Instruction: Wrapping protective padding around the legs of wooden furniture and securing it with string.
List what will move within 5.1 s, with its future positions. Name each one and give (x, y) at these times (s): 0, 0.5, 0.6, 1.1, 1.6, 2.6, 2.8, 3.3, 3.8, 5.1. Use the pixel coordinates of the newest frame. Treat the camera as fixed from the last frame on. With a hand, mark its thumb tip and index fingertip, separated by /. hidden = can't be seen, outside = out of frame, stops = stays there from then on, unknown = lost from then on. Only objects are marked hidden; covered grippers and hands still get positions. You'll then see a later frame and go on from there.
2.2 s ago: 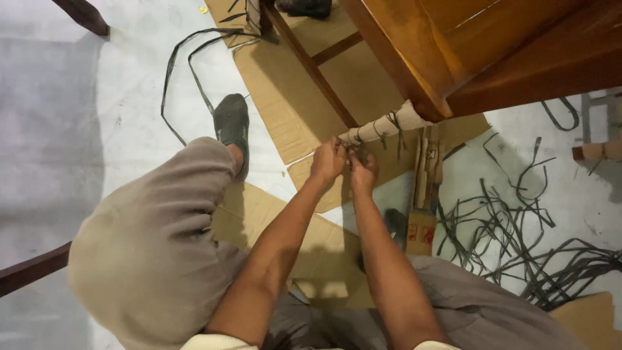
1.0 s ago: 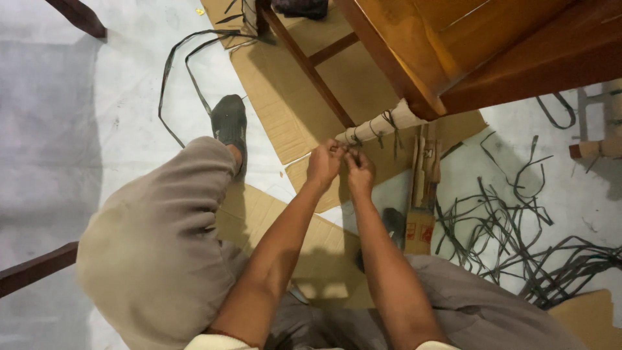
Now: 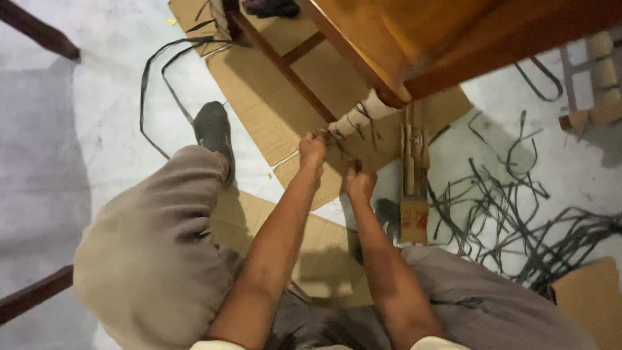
short black string: (336, 138) (330, 109) stops
short black string: hidden hidden hidden hidden (390, 183) (318, 158) (320, 149) (331, 163) (318, 117) (319, 121)
left hand: (323, 134)/(325, 138) (322, 163)/(322, 165) (331, 169)/(326, 170) (336, 185)/(334, 181) (327, 183)/(325, 181) (322, 157)/(318, 163) (321, 153)/(317, 160) (326, 164)/(319, 164) (313, 115)/(304, 114) (309, 121)/(306, 131)
right hand: (349, 160)/(354, 160) (359, 164)/(359, 166) (361, 168)/(361, 170) (390, 183)/(391, 181) (380, 185)/(380, 189) (321, 173)/(321, 170) (331, 167)/(332, 164) (342, 145)/(341, 146) (354, 113)/(354, 113) (352, 127)/(356, 126)

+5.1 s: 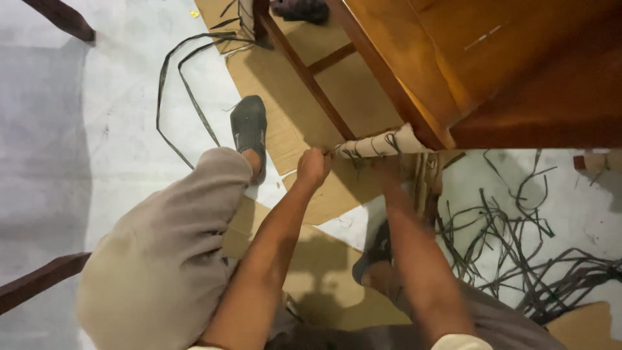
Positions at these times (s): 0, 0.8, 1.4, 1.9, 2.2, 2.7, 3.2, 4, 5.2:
short black string: (340, 151) (345, 151) (348, 165) (347, 171) (349, 165) (351, 162) (347, 163) (347, 161) (346, 157)
left hand: (333, 155)/(328, 162) (342, 167)/(339, 164) (351, 169)/(349, 164) (348, 172)/(346, 168) (351, 171)/(347, 170) (345, 175)/(346, 168) (341, 167)/(343, 167) (345, 165)/(346, 161) (325, 156)/(322, 157)
right hand: (372, 158)/(375, 157) (371, 164)/(374, 164) (347, 177)/(348, 170) (352, 179)/(354, 182) (349, 165)/(355, 168) (352, 170)/(352, 165) (348, 172)/(346, 166) (348, 167)/(352, 165) (369, 171)/(369, 171)

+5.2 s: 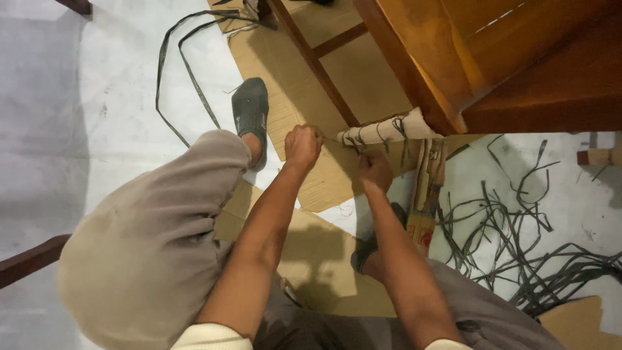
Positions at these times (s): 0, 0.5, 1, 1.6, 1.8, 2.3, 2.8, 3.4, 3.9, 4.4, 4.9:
left hand: (321, 139)/(319, 140) (321, 133)/(322, 137) (331, 156)/(336, 151) (340, 164)/(344, 158) (340, 152)/(343, 155) (337, 144)/(336, 146) (336, 145)/(335, 147) (337, 144)/(335, 149) (338, 150)/(339, 148) (333, 140)/(329, 139) (325, 136)/(329, 137)
right hand: (364, 157)/(365, 157) (364, 163)/(366, 163) (351, 160)/(351, 162) (350, 155)/(349, 146) (351, 155)/(350, 144) (344, 156)/(346, 152) (345, 148)/(348, 148) (340, 154)/(351, 151) (340, 148)/(342, 148) (345, 155)/(356, 151) (339, 157)/(343, 171)

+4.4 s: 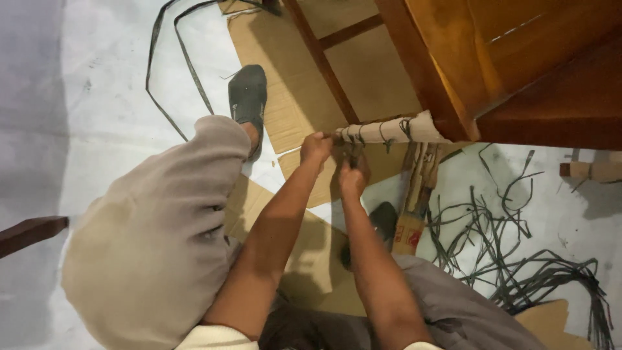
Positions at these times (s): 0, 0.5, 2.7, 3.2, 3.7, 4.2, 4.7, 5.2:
wooden chair: (479, 62) (479, 62) (552, 79) (544, 84) (515, 63) (526, 69) (542, 75) (507, 58)
short black string: (343, 139) (349, 136) (409, 175) stops
right hand: (345, 153)/(355, 150) (340, 154)/(341, 169) outside outside outside outside outside (570, 203)/(593, 194)

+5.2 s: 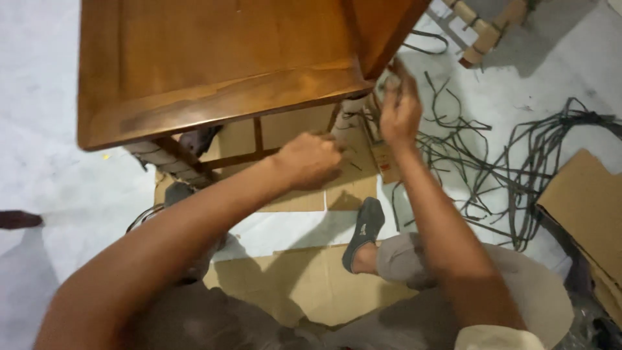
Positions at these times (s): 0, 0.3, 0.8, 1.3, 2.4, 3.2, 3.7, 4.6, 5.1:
plain folded cardboard strip: (371, 119) (371, 119) (376, 133) (373, 138) (302, 178) (261, 180) (267, 171) stops
left hand: (333, 169)/(330, 161) (336, 193)/(331, 186) (322, 211)/(319, 207) (321, 206)/(316, 204) (313, 186)/(316, 171) (254, 182)/(259, 175) (244, 176)/(248, 173) (239, 175)/(239, 167) (237, 174)/(240, 171)
right hand: (389, 87)/(395, 68) (376, 158)/(384, 138) (360, 163)/(361, 154) (364, 162)/(372, 154) (282, 203)/(284, 192) (306, 189)/(310, 180) (300, 173)/(300, 160) stops

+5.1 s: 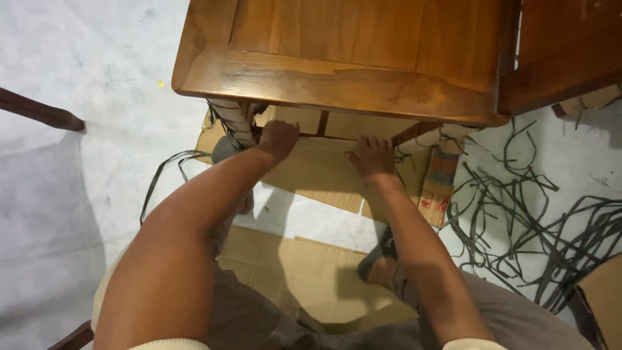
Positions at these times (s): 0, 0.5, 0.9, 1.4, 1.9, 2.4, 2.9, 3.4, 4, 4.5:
cardboard strip with red print: (441, 173) (441, 173) (441, 173) (441, 173) (441, 173) (441, 173) (441, 173) (441, 173) (462, 197) (459, 207)
left hand: (284, 135)/(288, 132) (285, 134)/(286, 131) (284, 141)/(293, 132) (299, 144)/(306, 134) (299, 147)/(306, 137) (317, 160)/(304, 150) (311, 155)/(304, 127) (320, 185)/(310, 164) (330, 223)/(331, 207) (335, 243)/(337, 228)
right hand: (346, 155)/(360, 142) (347, 156)/(361, 142) (346, 155)/(361, 142) (348, 160)/(360, 141) (361, 158)/(361, 148) (358, 161)/(361, 157) (353, 172)/(359, 136) (395, 207)/(401, 201) (409, 218)/(422, 206) (405, 221)/(420, 206)

